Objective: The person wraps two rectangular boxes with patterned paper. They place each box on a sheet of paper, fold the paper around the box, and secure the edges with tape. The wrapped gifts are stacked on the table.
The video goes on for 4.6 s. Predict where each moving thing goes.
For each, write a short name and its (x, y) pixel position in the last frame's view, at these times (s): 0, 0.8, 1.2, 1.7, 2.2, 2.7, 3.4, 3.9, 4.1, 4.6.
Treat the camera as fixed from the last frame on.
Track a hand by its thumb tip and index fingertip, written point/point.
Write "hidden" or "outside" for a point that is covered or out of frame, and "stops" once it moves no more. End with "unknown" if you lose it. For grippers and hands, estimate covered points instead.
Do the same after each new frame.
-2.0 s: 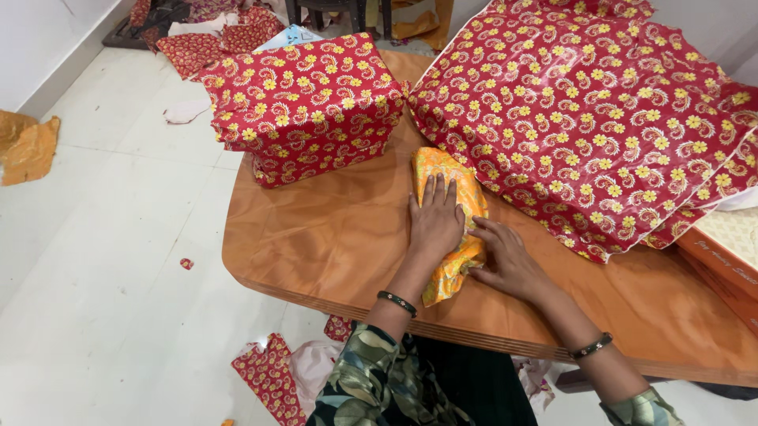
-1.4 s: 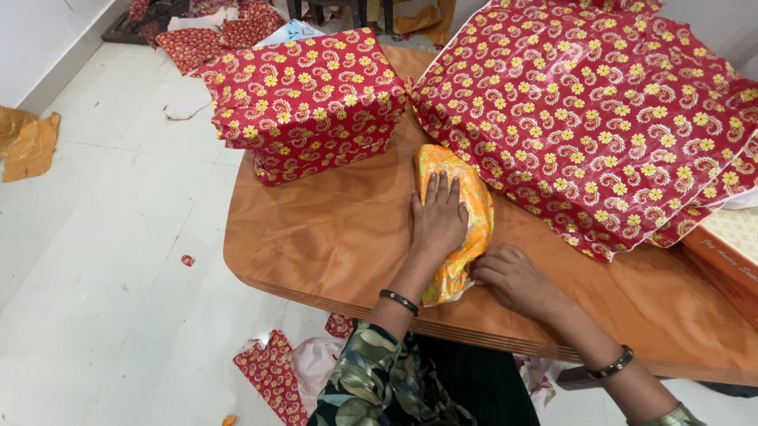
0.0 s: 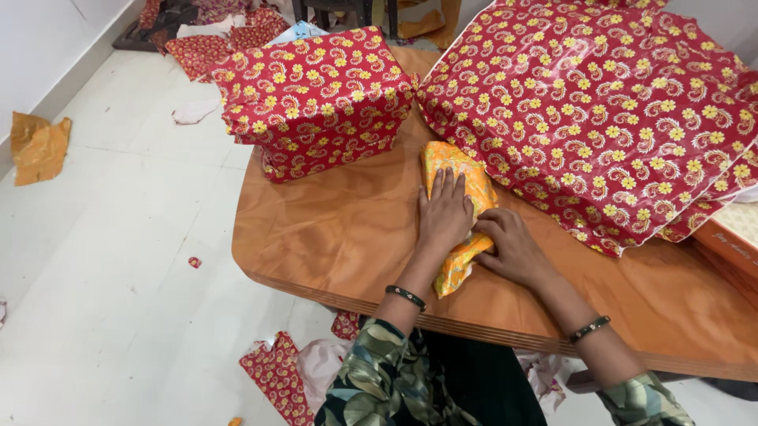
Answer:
left hand: (466, 198)/(458, 175) (438, 264)/(430, 249) (447, 267)/(442, 246) (436, 284)/(440, 252) (446, 262)/(448, 246) (445, 269)/(452, 243) (448, 264)/(459, 237) (448, 257)/(459, 239) (448, 255)/(457, 237) (449, 259)/(460, 231)

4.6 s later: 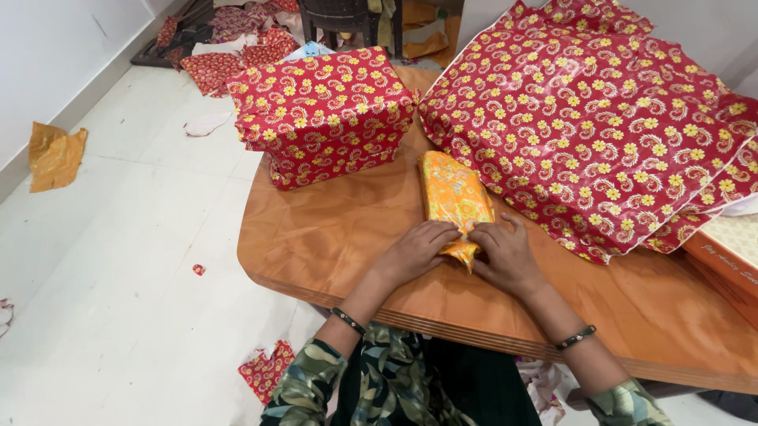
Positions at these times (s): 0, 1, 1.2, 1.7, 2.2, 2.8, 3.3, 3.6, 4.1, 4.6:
box wrapped in yellow floral paper: (456, 205) (459, 215) (461, 213) (458, 215) (457, 216) (458, 221) (457, 221) (454, 228) (452, 223) (489, 203)
left hand: (448, 261)/(459, 233) (440, 255)/(454, 222) (440, 261)/(453, 223) (451, 267)/(449, 229) (453, 273)/(464, 257) (462, 275)/(461, 237) (456, 277)/(450, 236) (434, 246)/(423, 236) (443, 270)/(432, 247) (456, 254)/(453, 212)
right hand: (473, 258)/(471, 235) (478, 267)/(486, 257) (486, 251)/(490, 246) (479, 239)/(489, 225) (480, 234)/(490, 223) (484, 233)/(486, 225) (476, 275)/(467, 239) (467, 286)/(456, 254) (466, 306)/(461, 277) (524, 202)/(540, 178)

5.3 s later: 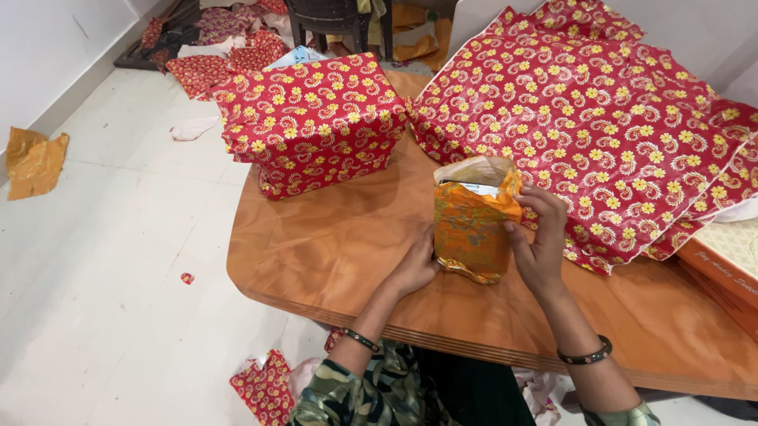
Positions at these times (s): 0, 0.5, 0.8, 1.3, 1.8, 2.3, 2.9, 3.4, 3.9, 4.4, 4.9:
box wrapped in yellow floral paper: (475, 222) (475, 223) (473, 222) (480, 227) (476, 210) (476, 211) (477, 213) (484, 209) (483, 210) (482, 214) (479, 216)
left hand: (449, 260)/(450, 225) (449, 260)/(451, 227) (448, 261)/(451, 227) (450, 261)/(450, 227) (434, 236)/(438, 203) (446, 241)/(440, 203) (450, 237)/(431, 202) (470, 217)/(472, 195) (466, 215)/(456, 191) (464, 204)/(459, 191) (466, 200)/(471, 186)
right hand: (505, 220)/(520, 199) (503, 202)/(512, 200) (505, 198)/(507, 197) (523, 208)/(521, 213) (520, 201)/(513, 203) (519, 200)/(514, 204) (519, 204)/(512, 209) (518, 203)/(512, 205) (518, 202)/(512, 206) (511, 201)/(514, 191) (505, 196)/(502, 182)

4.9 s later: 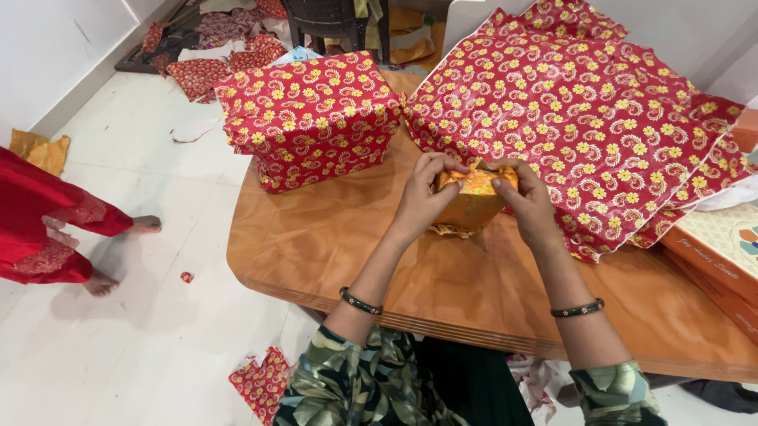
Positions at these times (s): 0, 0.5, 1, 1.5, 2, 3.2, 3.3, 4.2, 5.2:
box wrapped in yellow floral paper: (471, 201) (471, 201) (471, 199) (470, 198) (465, 197) (464, 194) (464, 194) (466, 199) (434, 241)
left hand: (459, 185)/(463, 172) (456, 185)/(468, 170) (457, 182)/(463, 161) (454, 183)/(461, 174) (448, 181)/(453, 161) (458, 190)/(465, 162) (455, 191)/(463, 163) (448, 192)/(465, 174) (394, 289)/(372, 268)
right hand: (496, 182)/(493, 169) (498, 180)/(496, 175) (500, 179)/(501, 174) (492, 196)/(492, 185) (485, 197)/(494, 183) (486, 193)/(481, 169) (484, 192)/(486, 160) (487, 200)/(474, 175) (433, 297)/(414, 275)

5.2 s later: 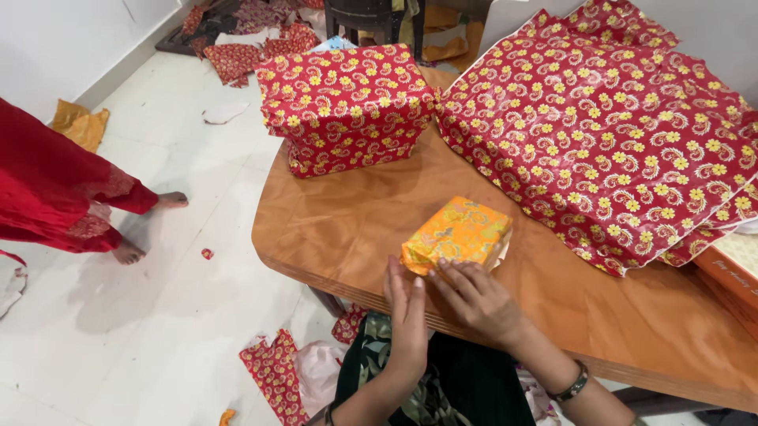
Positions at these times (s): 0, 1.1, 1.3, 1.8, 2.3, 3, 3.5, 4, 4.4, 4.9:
box wrapped in yellow floral paper: (458, 238) (453, 241) (456, 242) (464, 242) (472, 237) (472, 236) (472, 237) (479, 223) (415, 93) (353, 67)
left hand: (415, 282)/(393, 260) (405, 249)/(400, 237) (410, 249)/(404, 235) (406, 249)/(401, 235) (410, 234)/(408, 220) (420, 234)/(409, 216) (420, 236)/(409, 217) (423, 225)/(411, 205) (347, 101)/(330, 81) (293, 64)/(296, 67)
right hand: (453, 293)/(436, 269) (510, 232)/(512, 219) (508, 225)/(516, 237) (516, 240)/(510, 236) (522, 246)/(519, 238) (522, 248)/(522, 236) (523, 248)/(523, 238) (532, 234)/(531, 221) (485, 102)/(480, 95) (403, 55)/(408, 68)

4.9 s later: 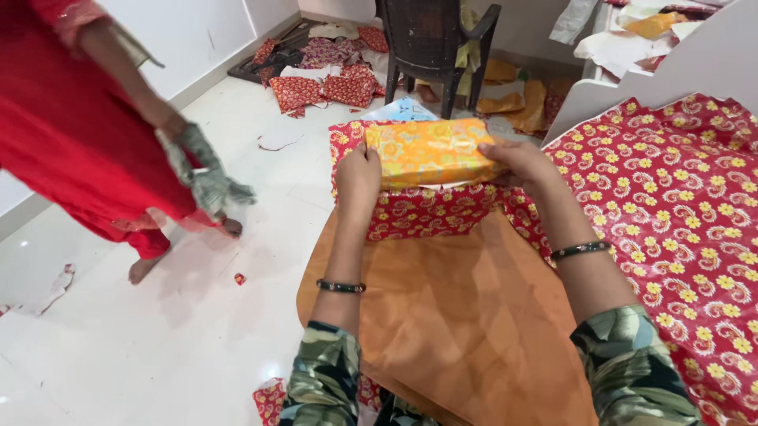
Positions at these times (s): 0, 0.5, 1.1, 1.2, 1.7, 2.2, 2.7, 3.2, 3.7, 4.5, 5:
red patterned wrapping sheet with white back: (663, 237) (663, 237) (663, 237) (663, 237) (673, 251) (665, 250) outside (604, 393) (568, 381) (553, 353) (582, 381)
left hand: (371, 146)/(372, 146) (371, 154)/(361, 149) (470, 257)/(470, 238) (524, 313)/(526, 299) (569, 348)/(572, 347) (573, 347)/(574, 344) (558, 337)/(563, 338) (474, 240)/(508, 240) (466, 381)/(473, 352) (418, 384)/(412, 361) outside
right hand: (484, 145)/(485, 155) (476, 150)/(476, 159) (506, 270)/(504, 259) (511, 315)/(510, 307) outside outside outside outside outside outside/(736, 406) outside

